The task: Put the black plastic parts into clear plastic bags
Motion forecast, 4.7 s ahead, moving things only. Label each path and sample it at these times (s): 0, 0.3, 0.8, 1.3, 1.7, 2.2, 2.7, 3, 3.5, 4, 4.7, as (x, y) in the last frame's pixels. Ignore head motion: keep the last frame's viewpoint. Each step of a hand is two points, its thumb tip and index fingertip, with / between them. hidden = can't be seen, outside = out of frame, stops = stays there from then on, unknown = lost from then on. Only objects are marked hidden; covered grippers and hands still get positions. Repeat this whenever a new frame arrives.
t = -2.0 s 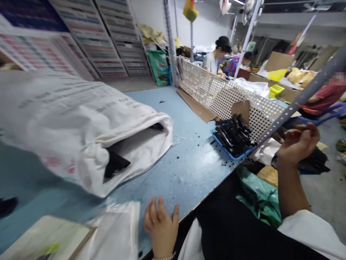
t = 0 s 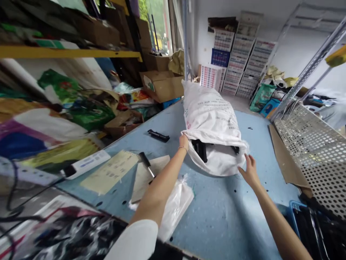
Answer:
white woven sack: hidden (213, 125) (216, 125) (226, 130) (220, 142) stops
black plastic part: hidden hidden hidden hidden (238, 214) (223, 249) (209, 243) (211, 228) (221, 241) stops
black plastic part: hidden hidden hidden hidden hidden (235, 196) (235, 196) (229, 191) (220, 213) (210, 211) (207, 219)
right hand: (239, 163)/(244, 154) (242, 139)/(245, 135) (246, 155)/(247, 149) (243, 178)/(241, 168) (244, 217)/(235, 221) (232, 211)/(230, 224) outside (229, 198)/(230, 196) (229, 212)/(225, 205) (217, 214)/(216, 215) (228, 169)/(229, 166)

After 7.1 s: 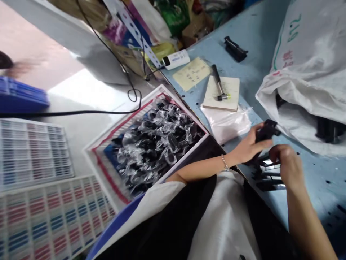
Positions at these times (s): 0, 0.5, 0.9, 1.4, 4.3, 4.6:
black plastic part: (265, 135) (255, 140) (291, 164) stops
black plastic part: hidden hidden (284, 111) (276, 145) hidden hidden
left hand: (274, 141)/(267, 126) (254, 131)/(250, 124) (251, 136)/(251, 133) (287, 150)/(279, 146) (266, 166)/(265, 148) (293, 153)/(291, 137)
right hand: (275, 150)/(268, 155) (272, 129)/(267, 132) (288, 108)/(284, 111) (286, 160)/(279, 160) unknown

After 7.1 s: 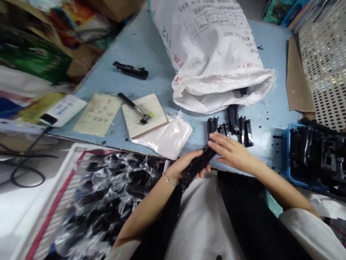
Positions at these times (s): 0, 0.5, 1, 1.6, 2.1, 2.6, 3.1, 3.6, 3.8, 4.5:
black plastic part: (212, 127) (212, 127) (212, 127) (212, 127) (212, 127) (212, 127) (203, 117) (198, 137) (191, 151) (176, 144)
black plastic part: (198, 165) (213, 126) (182, 120) (179, 133) hidden hidden hidden hidden hidden hidden
clear plastic bag: hidden (174, 134) (166, 137) (178, 134) hidden hidden hidden hidden hidden hidden
clear plastic bag: hidden hidden hidden hidden hidden (166, 138) (170, 135) (171, 136) (171, 131) (171, 143)
left hand: (202, 148)/(209, 163) (174, 136)/(174, 138) (165, 140)/(168, 139) (180, 160)/(191, 143) unknown
right hand: (219, 156)/(210, 144) (212, 144)/(211, 138) (182, 129)/(183, 134) (189, 141)/(185, 151) (189, 157)/(186, 150) (218, 129)/(208, 127) (207, 122)/(205, 120) (197, 145)/(194, 152) (194, 153)/(192, 162) (180, 160)/(182, 157)

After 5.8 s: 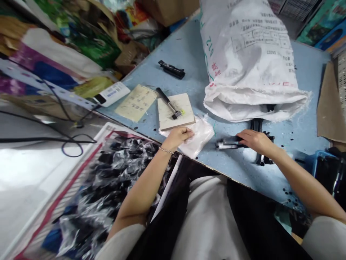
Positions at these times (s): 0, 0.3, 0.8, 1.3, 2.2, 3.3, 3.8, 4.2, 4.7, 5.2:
black plastic part: (256, 126) (256, 126) (256, 126) (256, 126) (256, 126) (228, 128) (209, 130) (223, 142) (195, 143) (110, 151)
black plastic part: (231, 144) (210, 129) (213, 130) (212, 147) hidden hidden hidden hidden hidden hidden
clear plastic bag: hidden hidden hidden hidden (191, 137) (199, 132) (194, 141) (199, 136) (197, 140) (110, 150)
left hand: (196, 134)/(191, 135) (200, 141)/(189, 137) (190, 139)/(194, 138) (195, 150)/(206, 134) unknown
right hand: (238, 141)/(234, 138) (210, 139)/(206, 140) (213, 139)/(210, 141) (210, 152)/(209, 155) (229, 152)/(224, 149) (228, 134)/(223, 135) (211, 136)/(208, 140) (222, 149)/(217, 152) (205, 152)/(209, 156) (214, 153)/(211, 149)

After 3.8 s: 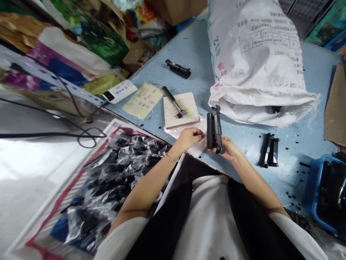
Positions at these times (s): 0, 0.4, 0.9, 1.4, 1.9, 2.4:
black plastic part: (269, 150) (269, 150) (269, 150) (269, 150) (270, 150) (213, 135)
black plastic part: (215, 130) (228, 143) (199, 143) (116, 147) hidden hidden
clear plastic bag: (198, 140) (204, 135) (202, 139) (118, 146) hidden hidden
clear plastic bag: hidden hidden hidden (194, 136) (203, 132) (198, 139)
left hand: (201, 135)/(201, 135) (195, 136)/(204, 128) (208, 167)/(221, 150) (129, 149)/(126, 151) (203, 139)/(203, 140) (203, 139)/(203, 138)
right hand: (215, 136)/(213, 140) (227, 149)/(221, 152) (209, 152)/(213, 156) (219, 153)/(215, 148) (271, 157)/(277, 156) (215, 144)/(214, 141)

